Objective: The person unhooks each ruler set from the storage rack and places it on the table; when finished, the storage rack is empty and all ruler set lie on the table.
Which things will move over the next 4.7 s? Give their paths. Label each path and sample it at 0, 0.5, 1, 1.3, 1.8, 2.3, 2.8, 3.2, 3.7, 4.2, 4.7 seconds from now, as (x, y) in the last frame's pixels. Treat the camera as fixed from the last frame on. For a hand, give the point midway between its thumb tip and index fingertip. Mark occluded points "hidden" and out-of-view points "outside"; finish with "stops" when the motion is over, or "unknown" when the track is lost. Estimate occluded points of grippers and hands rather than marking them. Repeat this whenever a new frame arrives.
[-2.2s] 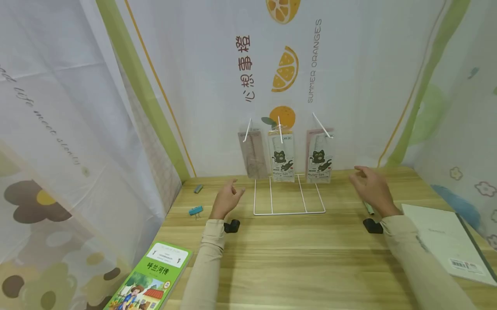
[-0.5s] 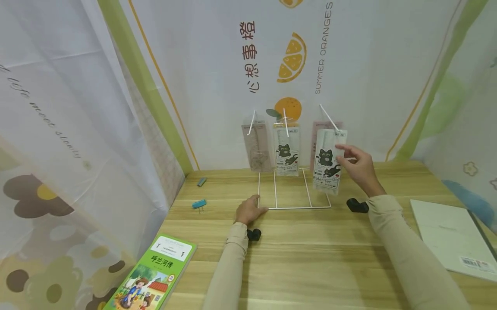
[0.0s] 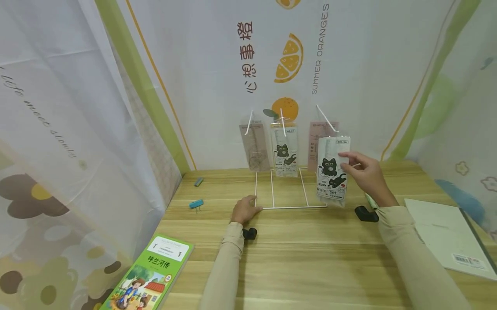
white cat-print ruler set: (333, 171) (341, 176) (354, 199) (361, 233) (364, 246) (366, 247) (365, 257) stops
pink ruler set: (316, 139) (316, 139) (316, 139) (316, 139) (316, 139) (316, 139) (316, 139) (316, 139) (315, 147) (319, 155) (328, 167)
right hand: (341, 159) (350, 162) (360, 179) (361, 210) (364, 227) (365, 229) (367, 187) (337, 147) (328, 137) (332, 139) (338, 148)

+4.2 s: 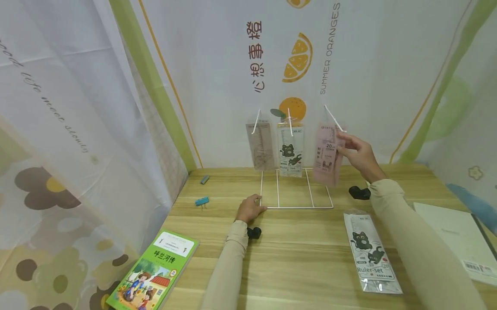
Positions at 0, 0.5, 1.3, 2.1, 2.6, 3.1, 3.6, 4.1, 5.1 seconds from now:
pink ruler set: (328, 155) (336, 167) (346, 177) (342, 252) stops
right hand: (339, 140) (346, 149) (357, 157) (343, 225) (341, 228) (341, 230) (334, 192) (304, 151) (296, 143)

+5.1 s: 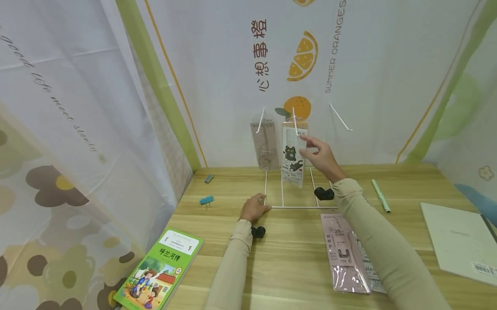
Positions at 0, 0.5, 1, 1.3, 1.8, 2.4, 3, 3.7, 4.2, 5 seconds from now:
white cat-print ruler set: (294, 158) (293, 168) (294, 177) (297, 176) (310, 202) (315, 248) (313, 250) stops
yellow cartoon ruler set: (294, 125) (294, 125) (294, 125) (294, 125) (294, 125) (294, 125) (294, 125) (294, 125) (294, 125) (292, 147)
right hand: (301, 143) (302, 151) (304, 158) (306, 157) (316, 178) (317, 224) (319, 230) (325, 186) (310, 147) (299, 138)

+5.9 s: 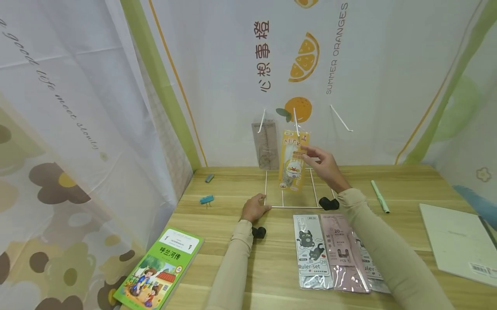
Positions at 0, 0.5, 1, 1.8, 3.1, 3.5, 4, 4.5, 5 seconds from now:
yellow cartoon ruler set: (293, 160) (300, 173) (303, 179) (287, 244) (282, 249) stops
left hand: (269, 202) (269, 203) (269, 203) (268, 203) (268, 202) (267, 202) (267, 201) (259, 156) (261, 139)
right hand: (303, 151) (308, 161) (311, 164) (291, 225) (347, 205) (339, 202) stops

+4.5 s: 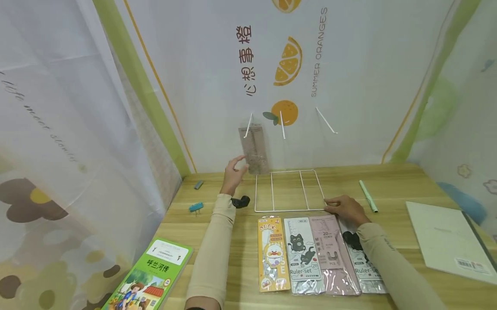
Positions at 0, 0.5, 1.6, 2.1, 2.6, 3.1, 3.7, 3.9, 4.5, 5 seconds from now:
translucent mauve ruler set: (254, 149) (258, 150) (255, 171) (250, 175) (245, 236) (243, 253) stops
left hand: (247, 160) (249, 143) (246, 157) (240, 162) (242, 212) (241, 233) (243, 237) (243, 234) (245, 186) (246, 151)

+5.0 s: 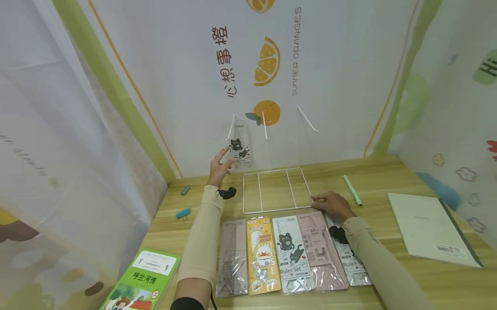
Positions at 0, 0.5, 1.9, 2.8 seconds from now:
white cat-print ruler set: (241, 146) (241, 146) (214, 181) (196, 254)
left hand: (230, 153) (233, 138) (219, 165) (193, 231)

